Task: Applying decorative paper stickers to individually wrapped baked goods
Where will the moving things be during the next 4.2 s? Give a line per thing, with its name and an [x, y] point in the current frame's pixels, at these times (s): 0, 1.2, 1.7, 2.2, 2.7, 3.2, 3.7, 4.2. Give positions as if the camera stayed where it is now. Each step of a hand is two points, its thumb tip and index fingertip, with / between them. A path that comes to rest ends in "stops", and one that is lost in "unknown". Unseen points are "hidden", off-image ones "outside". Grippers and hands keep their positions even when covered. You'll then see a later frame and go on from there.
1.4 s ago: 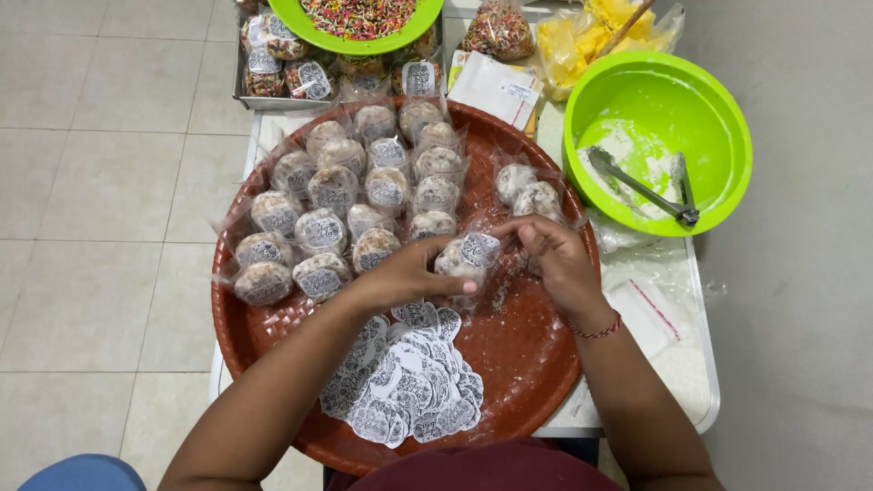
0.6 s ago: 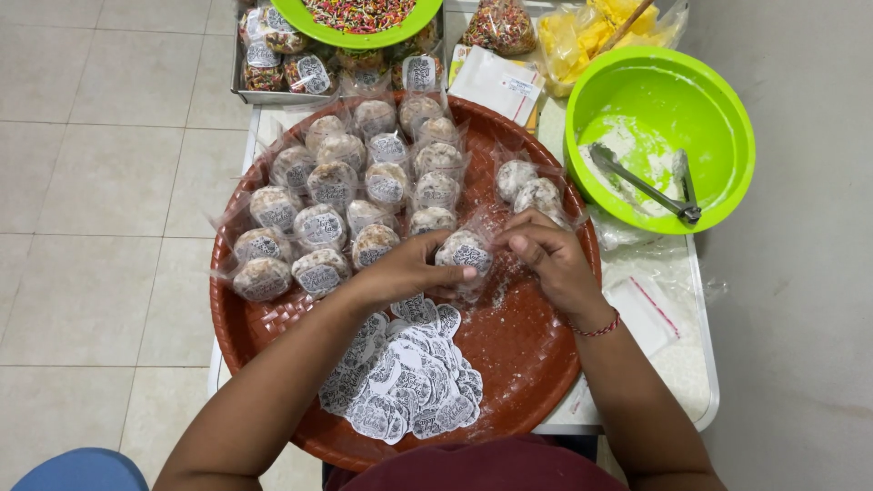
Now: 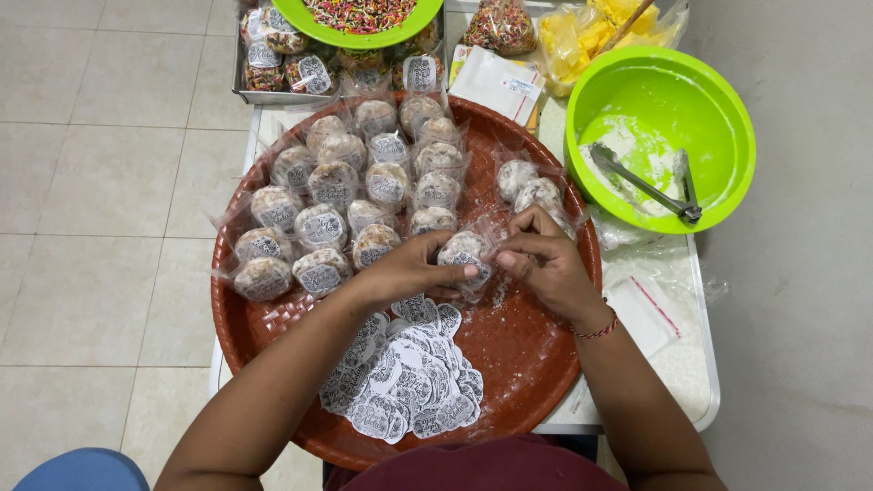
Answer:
wrapped powdered cookie: [465, 258] [473, 249] [479, 268] [511, 106] [485, 94] [289, 301] [286, 316] [284, 331]
black-and-white paper sticker: [464, 263] hidden hidden hidden hidden hidden hidden [281, 336]
left hand: [472, 270]/[453, 231] [470, 275]/[467, 247] [483, 288]/[470, 250] [475, 268]/[468, 274] [479, 392]/[486, 371] [471, 443]/[497, 407] [475, 444]/[489, 406] [477, 407]/[475, 396]
right hand: [499, 260]/[491, 255] [476, 304]/[474, 223] [494, 300]/[477, 248] [516, 129]/[527, 86] [496, 127]/[509, 77] [306, 325]/[293, 275] [280, 326]/[265, 298] [447, 226]/[442, 213]

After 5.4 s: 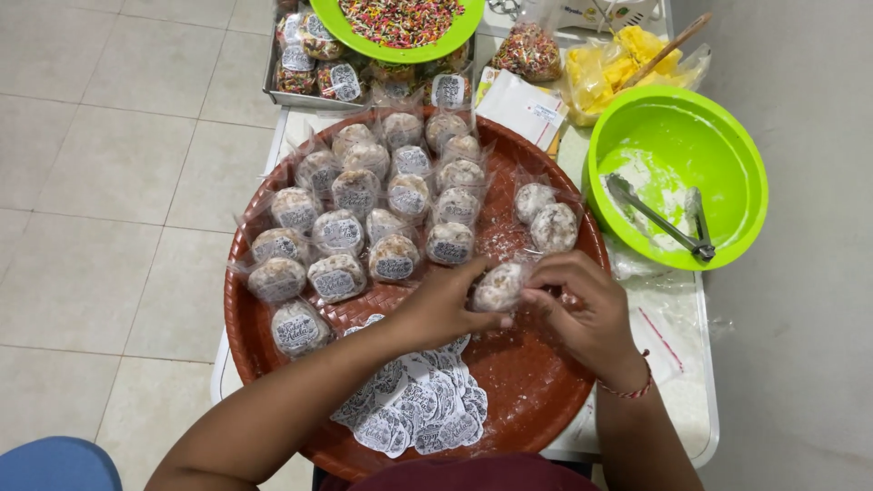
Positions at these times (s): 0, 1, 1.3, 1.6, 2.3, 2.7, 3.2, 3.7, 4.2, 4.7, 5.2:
wrapped powdered cookie: [499, 286] [486, 271] [487, 275] [498, 282] [527, 241] [483, 252] [499, 275] [491, 275] [456, 242] [468, 251] [471, 256]
black-and-white paper sticker: hidden hidden hidden hidden hidden hidden hidden hidden hidden [441, 374] [493, 313]
left hand: [508, 330]/[501, 277] [507, 305]/[471, 241] [508, 308]/[478, 246] [505, 321]/[493, 246] [511, 302]/[492, 231] [493, 274]/[480, 242] [504, 299]/[497, 258] [507, 306]/[492, 260] [476, 261]/[469, 223] [486, 274]/[480, 213] [486, 283]/[475, 248]
right hand: [529, 296]/[533, 282] [536, 275]/[580, 206] [529, 284]/[560, 208] [517, 319]/[502, 257] [515, 277]/[535, 237] [527, 274]/[526, 256] [507, 311]/[505, 250] [527, 290]/[515, 262] [449, 391]/[444, 353] [442, 379]/[439, 369] [539, 296]/[535, 290]

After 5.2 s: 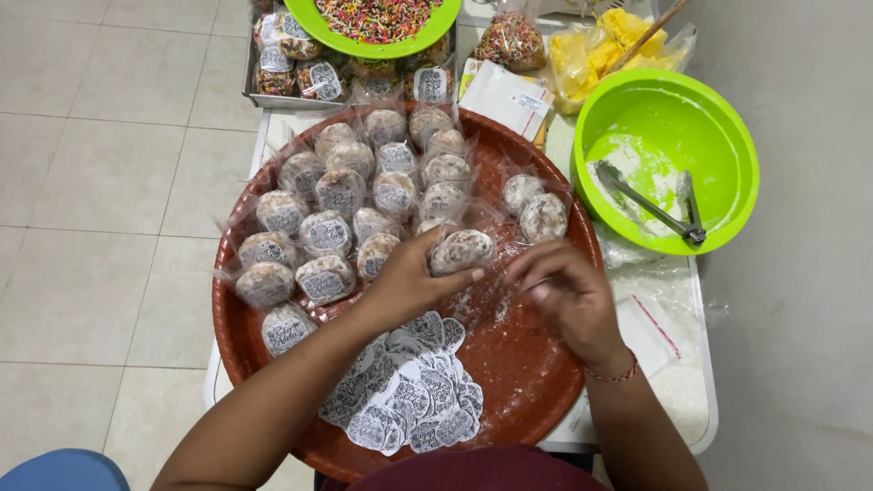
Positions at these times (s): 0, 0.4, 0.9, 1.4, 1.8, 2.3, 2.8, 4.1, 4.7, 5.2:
wrapped powdered cookie: [462, 252] [464, 254] [505, 243] [502, 265] [498, 271] [492, 276] [490, 284] stops
black-and-white paper sticker: [486, 309] [530, 252] [538, 245] [546, 238] [553, 233] [569, 232] [534, 249] [501, 277] [505, 274] [507, 284]
left hand: [477, 279]/[466, 244] [484, 282]/[468, 241] [497, 331]/[467, 213] [493, 297]/[474, 222] [482, 292]/[486, 249] [483, 303]/[477, 262] [486, 306]/[484, 262] [491, 280]/[484, 265] [490, 280]/[481, 264] [492, 309]/[488, 268]
right hand: [530, 290]/[526, 285] [544, 257]/[535, 258] [495, 278]/[510, 238] [507, 297]/[511, 247] [578, 245]/[558, 234] [569, 240]/[576, 219] [549, 254]/[560, 228] [565, 251]/[528, 264] [562, 257]/[529, 274] [548, 265]/[530, 287]

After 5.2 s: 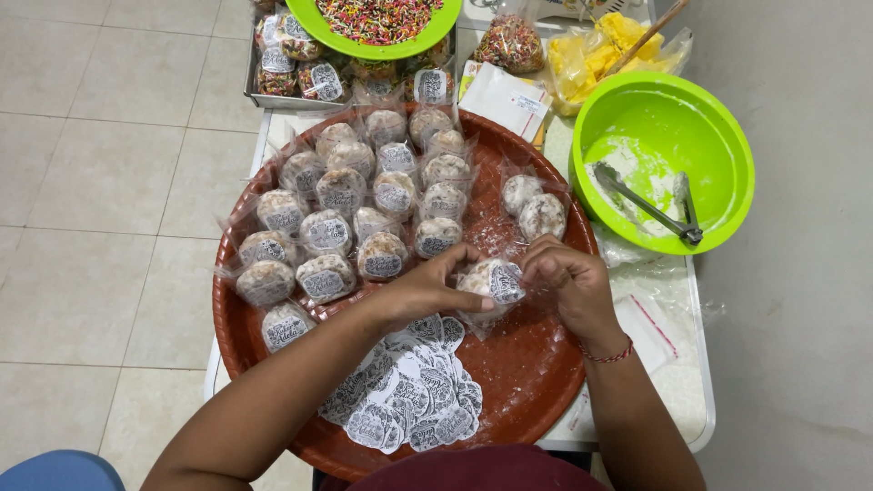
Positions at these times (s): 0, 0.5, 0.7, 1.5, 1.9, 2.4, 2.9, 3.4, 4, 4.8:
wrapped powdered cookie: [488, 284] [488, 288] [487, 285] [486, 273] [484, 275] [484, 274] [483, 269] [439, 248] [336, 298] [318, 297]
black-and-white paper sticker: [505, 281] [505, 290] [498, 286] [497, 272] [491, 279] [488, 281] [488, 280] hidden hidden [321, 305]
left hand: [489, 306]/[486, 267] [488, 310]/[488, 267] [489, 301]/[486, 269] [481, 282]/[481, 254] [481, 288]/[482, 253] [482, 284]/[481, 254] [487, 284]/[474, 251] [434, 269]/[435, 236] [337, 313]/[320, 279] [309, 300]/[264, 244]
right hand: [545, 262]/[527, 284] [542, 280]/[527, 292] [549, 278]/[520, 288] [557, 260]/[523, 260] [547, 265]/[516, 268] [536, 274]/[516, 270] [515, 267]/[525, 261] [507, 266]/[512, 249] [481, 281]/[492, 262] [497, 261]/[497, 252]

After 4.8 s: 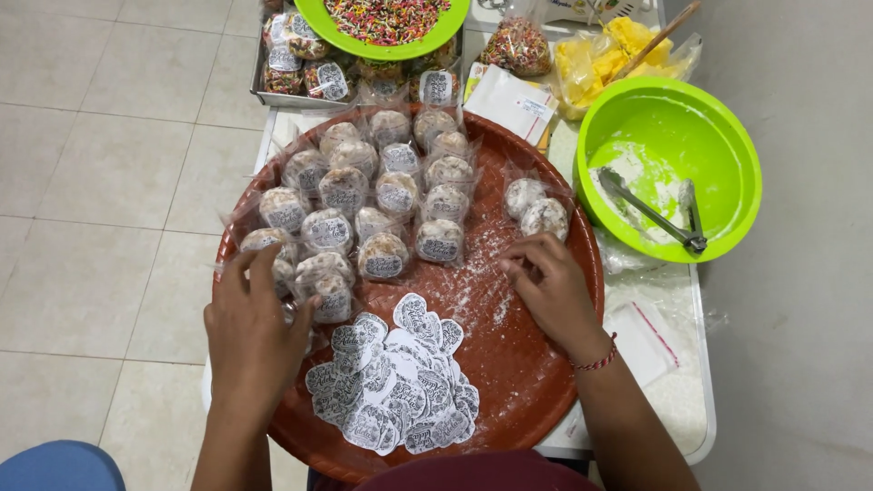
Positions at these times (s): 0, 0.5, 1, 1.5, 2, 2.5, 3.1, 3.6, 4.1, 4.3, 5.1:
wrapped powdered cookie: [544, 220] [542, 226] [540, 227] [510, 316] [484, 288] [485, 274] [449, 245] [457, 255] [463, 261] [464, 264] [469, 251]
black-and-white paper sticker: hidden hidden hidden hidden hidden hidden hidden hidden [464, 369] [476, 344] [498, 281]
left hand: [315, 300]/[272, 243] [402, 286]/[385, 242] [476, 289]/[469, 265] [488, 371]/[501, 258] [485, 307]/[482, 279] [482, 303]/[474, 271] [457, 268]/[453, 233] [463, 280]/[458, 246] [465, 287]/[458, 241] [470, 289]/[453, 234] [476, 286]/[462, 240]
right hand: [504, 265]/[504, 256] [543, 244]/[550, 209] [552, 236]/[546, 219] [549, 279]/[536, 294] [530, 277]/[510, 252] [503, 294]/[497, 270] [457, 402]/[442, 391] [466, 391]/[469, 378] [456, 377]/[452, 370] [489, 340]/[469, 347] [499, 288]/[489, 271]

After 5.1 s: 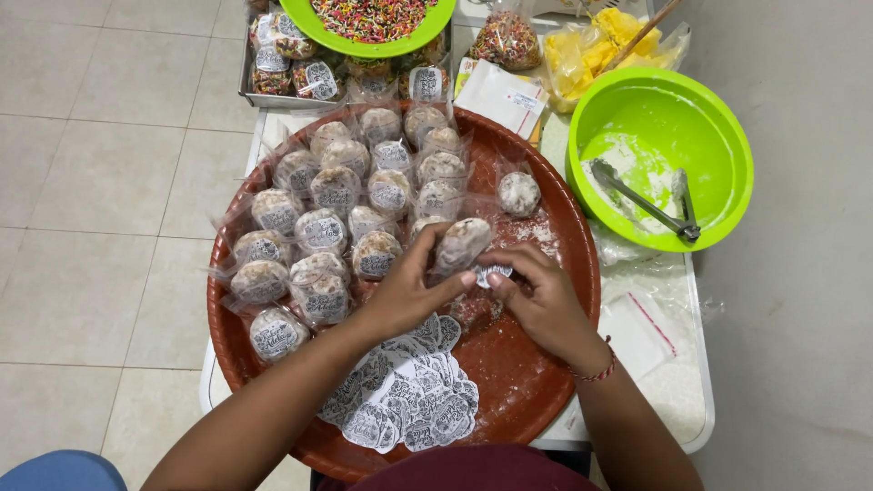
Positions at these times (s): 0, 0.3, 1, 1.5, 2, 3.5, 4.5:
wrapped powdered cookie: [462, 244] [493, 237] [490, 283] [481, 292] [481, 286] [480, 288] [474, 276]
black-and-white paper sticker: [492, 274] [502, 275] [524, 278] [538, 241] [516, 268] [492, 279] [474, 278]
left hand: [470, 279]/[455, 235] [497, 338]/[474, 222] [485, 319]/[482, 273] [482, 319]/[482, 288] [482, 321]/[481, 270] [477, 321]/[469, 265] [476, 312]/[473, 269]
right hand: [493, 281]/[483, 265] [491, 274]/[496, 244] [501, 303]/[501, 280] [540, 250]/[564, 214] [522, 263]/[511, 243] [516, 274]/[519, 254] [557, 267]/[505, 263]

